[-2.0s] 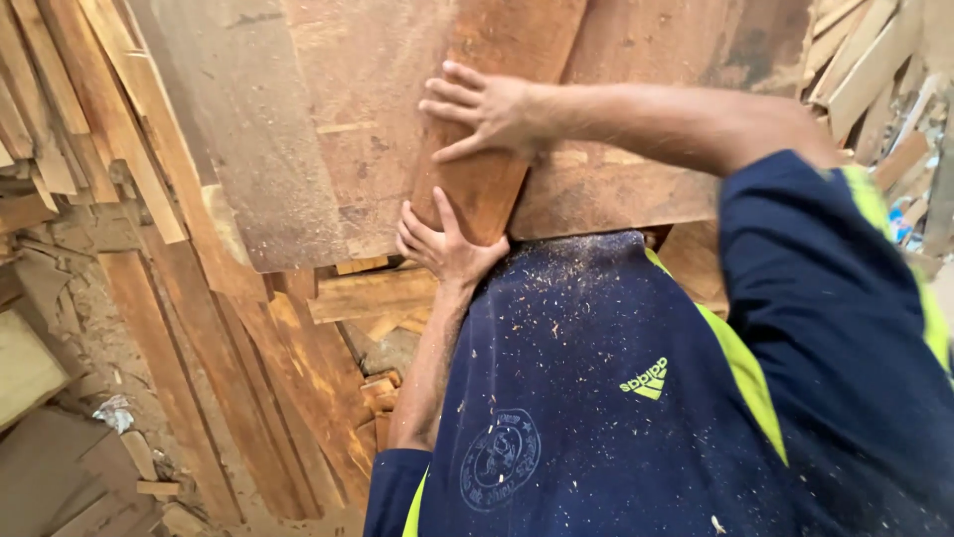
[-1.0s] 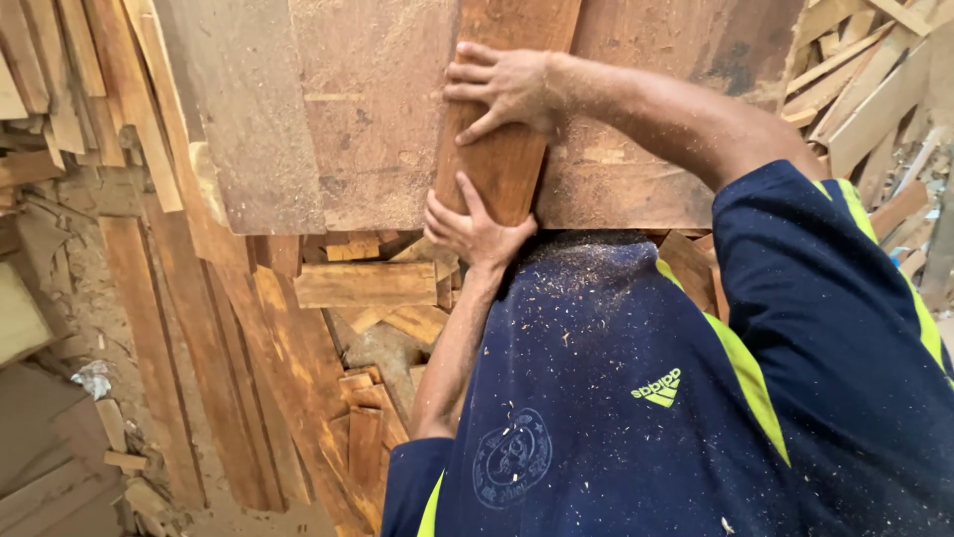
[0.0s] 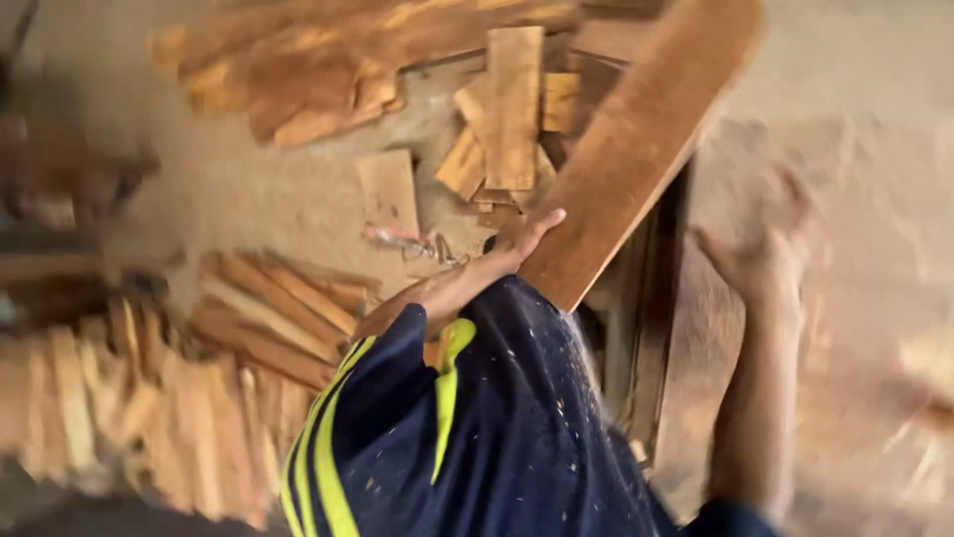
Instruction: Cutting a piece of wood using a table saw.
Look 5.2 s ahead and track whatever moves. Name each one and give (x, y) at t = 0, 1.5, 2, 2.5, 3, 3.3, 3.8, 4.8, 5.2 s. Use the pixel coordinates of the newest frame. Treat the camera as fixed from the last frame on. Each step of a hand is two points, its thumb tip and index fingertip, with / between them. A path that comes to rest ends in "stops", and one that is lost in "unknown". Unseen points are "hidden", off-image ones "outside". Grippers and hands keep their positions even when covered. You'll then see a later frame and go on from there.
golden-brown wooden plank: (513, 107) (520, 156) (504, 80) (519, 162) (598, 251) (683, 416) (716, 456) (724, 451) (761, 461)
left hand: (556, 213)/(552, 212) (514, 162)/(498, 152) (433, 170)/(415, 159) (385, 214)/(384, 202) (432, 284)/(449, 265) (556, 366)/(559, 358) (600, 415)/(622, 393) (612, 388)/(667, 397) (636, 393)/(691, 402)
right hand: (695, 230)/(744, 185) (669, 220)/(727, 229) (626, 228)/(664, 205) (492, 312)/(524, 298) (479, 321)/(484, 310) (577, 439)/(588, 420) (560, 438)/(616, 473) (598, 440)/(653, 473) (618, 448)/(676, 482)

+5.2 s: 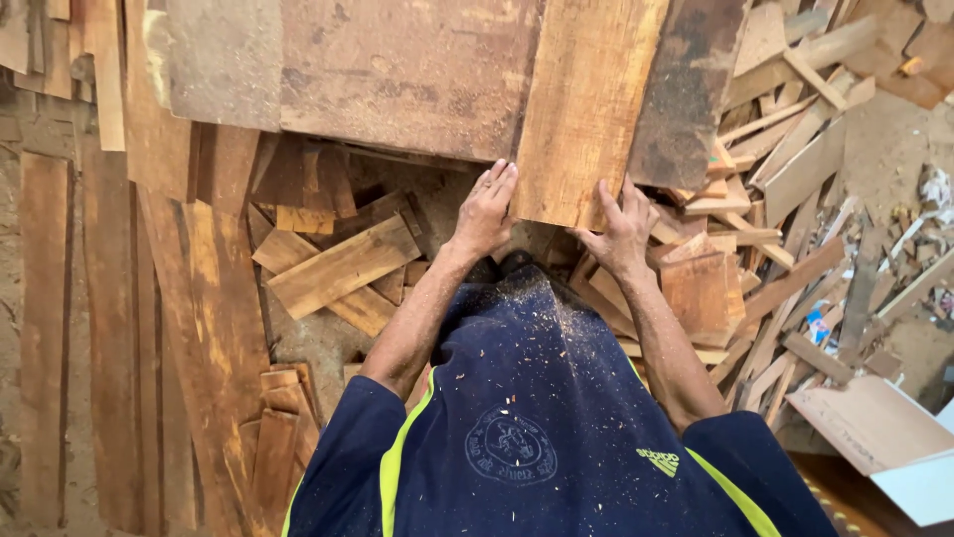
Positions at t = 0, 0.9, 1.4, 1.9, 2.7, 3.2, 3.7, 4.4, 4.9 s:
golden-brown wooden plank: (587, 92) (606, 10) outside outside outside outside outside outside outside
left hand: (511, 216)/(514, 167) (525, 153)/(527, 97) (529, 114)/(533, 56) (533, 79)/(540, 17) (538, 31)/outside (542, 9)/(545, 0) outside outside outside
right hand: (572, 233)/(604, 182) (587, 171)/(616, 111) (591, 135)/(628, 70) (592, 100)/(631, 33) (601, 46)/outside (610, 30)/outside outside outside outside

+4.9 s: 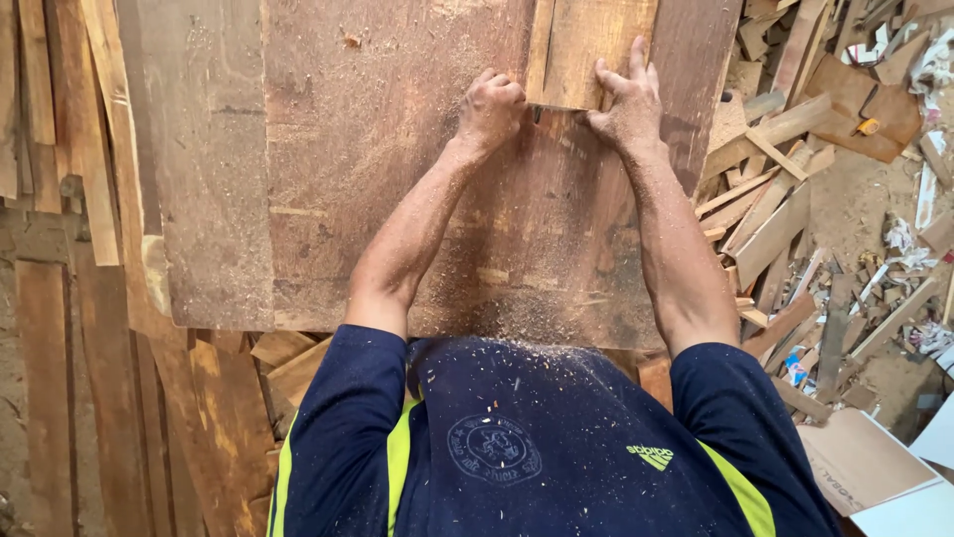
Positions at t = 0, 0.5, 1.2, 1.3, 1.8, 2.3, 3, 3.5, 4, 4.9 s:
golden-brown wooden plank: (598, 45) outside (669, 149) (670, 216) (566, 323) (362, 247) (372, 130) (367, 118) (358, 129) (366, 140)
right hand: (592, 112)/(598, 65) (621, 86)/(640, 28) (611, 293)/(703, 241) (614, 316)/(710, 271) (579, 407)/(598, 338) (412, 291)/(334, 233) (404, 198)/(364, 94) (413, 181)/(380, 82) (421, 193)/(362, 104) (429, 191)/(373, 107)

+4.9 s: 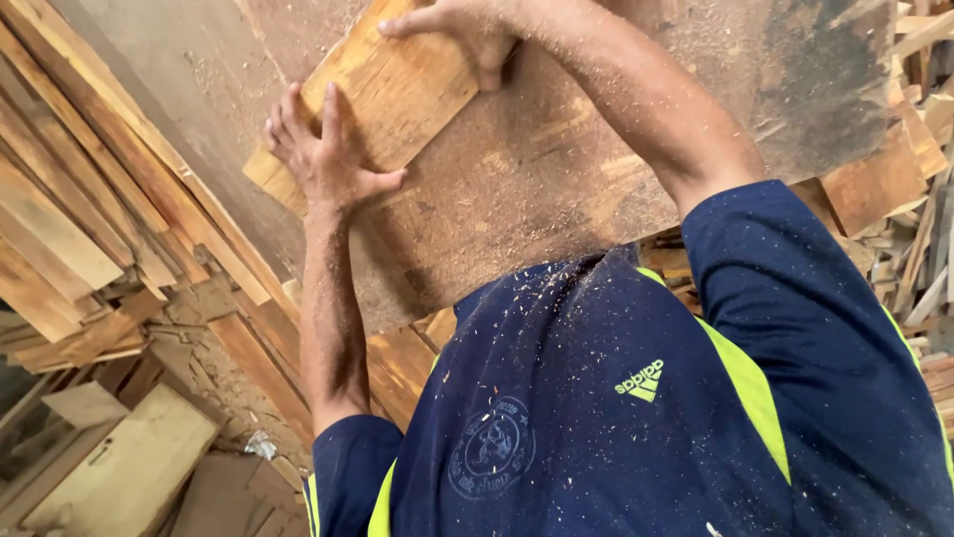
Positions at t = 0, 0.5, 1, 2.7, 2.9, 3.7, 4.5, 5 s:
golden-brown wooden plank: (396, 87) (432, 91) (424, 92) (414, 64) (451, 109) (390, 60) (450, 106) (451, 112)
left hand: (410, 170)/(328, 87) (423, 198)/(356, 120) (435, 187)/(353, 116) (449, 149)/(353, 92) (442, 219)/(369, 155) (355, 156)/(308, 45) (454, 198)/(372, 131) (472, 218)/(394, 145)
right hand: (491, 105)/(382, 41) (512, 127)/(401, 72) unknown

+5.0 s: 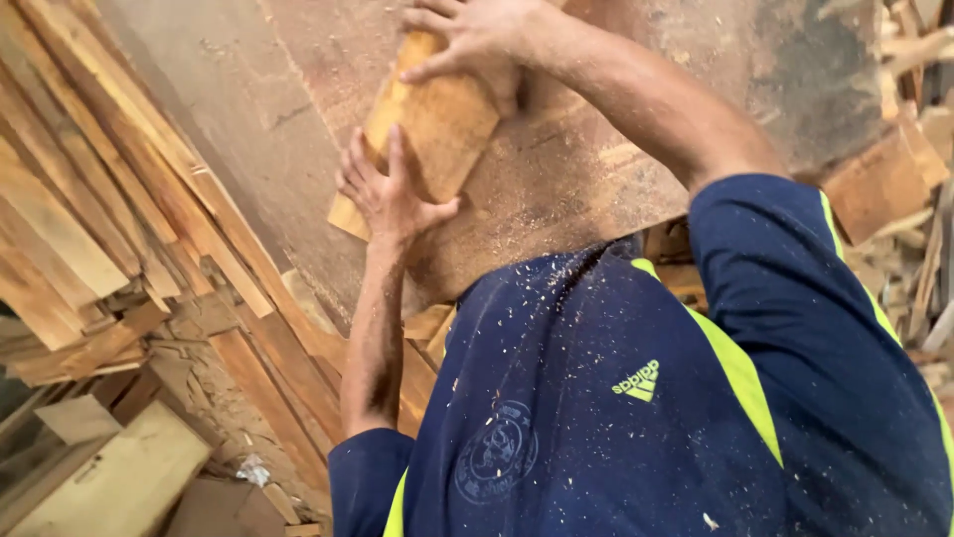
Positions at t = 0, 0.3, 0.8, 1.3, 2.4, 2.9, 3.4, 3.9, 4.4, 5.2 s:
golden-brown wooden plank: (444, 97) (468, 111) (480, 120) (501, 113) (537, 104) (533, 89) (536, 68) (530, 104) (482, 276) (335, 323)
left hand: (466, 203)/(390, 129) (484, 215)/(411, 152) (513, 210)/(437, 160) (539, 201)/(461, 161) (619, 175)/(537, 163) (628, 142)/(539, 136) (649, 117)/(547, 119) (640, 210)/(552, 218) (572, 370)/(580, 333) (534, 403)/(541, 398)
right hand: (518, 119)/(406, 90) (534, 135)/(422, 111) (556, 127)/(442, 122) (578, 112)/(462, 124) (633, 76)/(526, 125) (609, 76)/(511, 76) (654, 22)/(549, 86) (623, 196)/(600, 172) (560, 353)/(532, 343) (472, 283)/(425, 262)

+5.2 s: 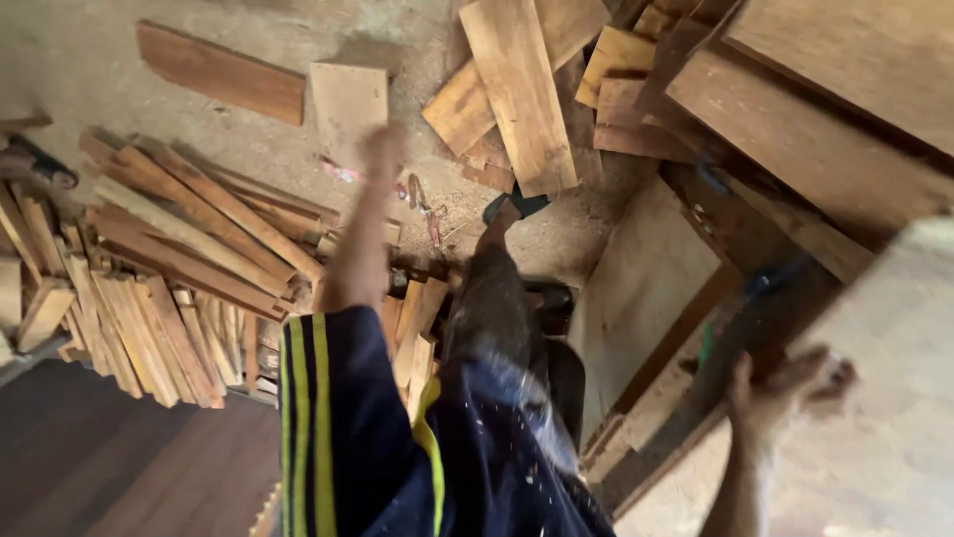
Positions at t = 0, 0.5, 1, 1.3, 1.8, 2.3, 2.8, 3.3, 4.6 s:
light tan wooden plank: (519, 92) (537, 138) (551, 72) (535, 109) outside outside outside outside outside
left hand: (392, 120)/(392, 131) (510, 126)/(508, 136) (549, 118)/(526, 113) (454, 185)/(423, 153) (612, 488)/(632, 496) outside (529, 524)/outside outside (602, 536)/outside

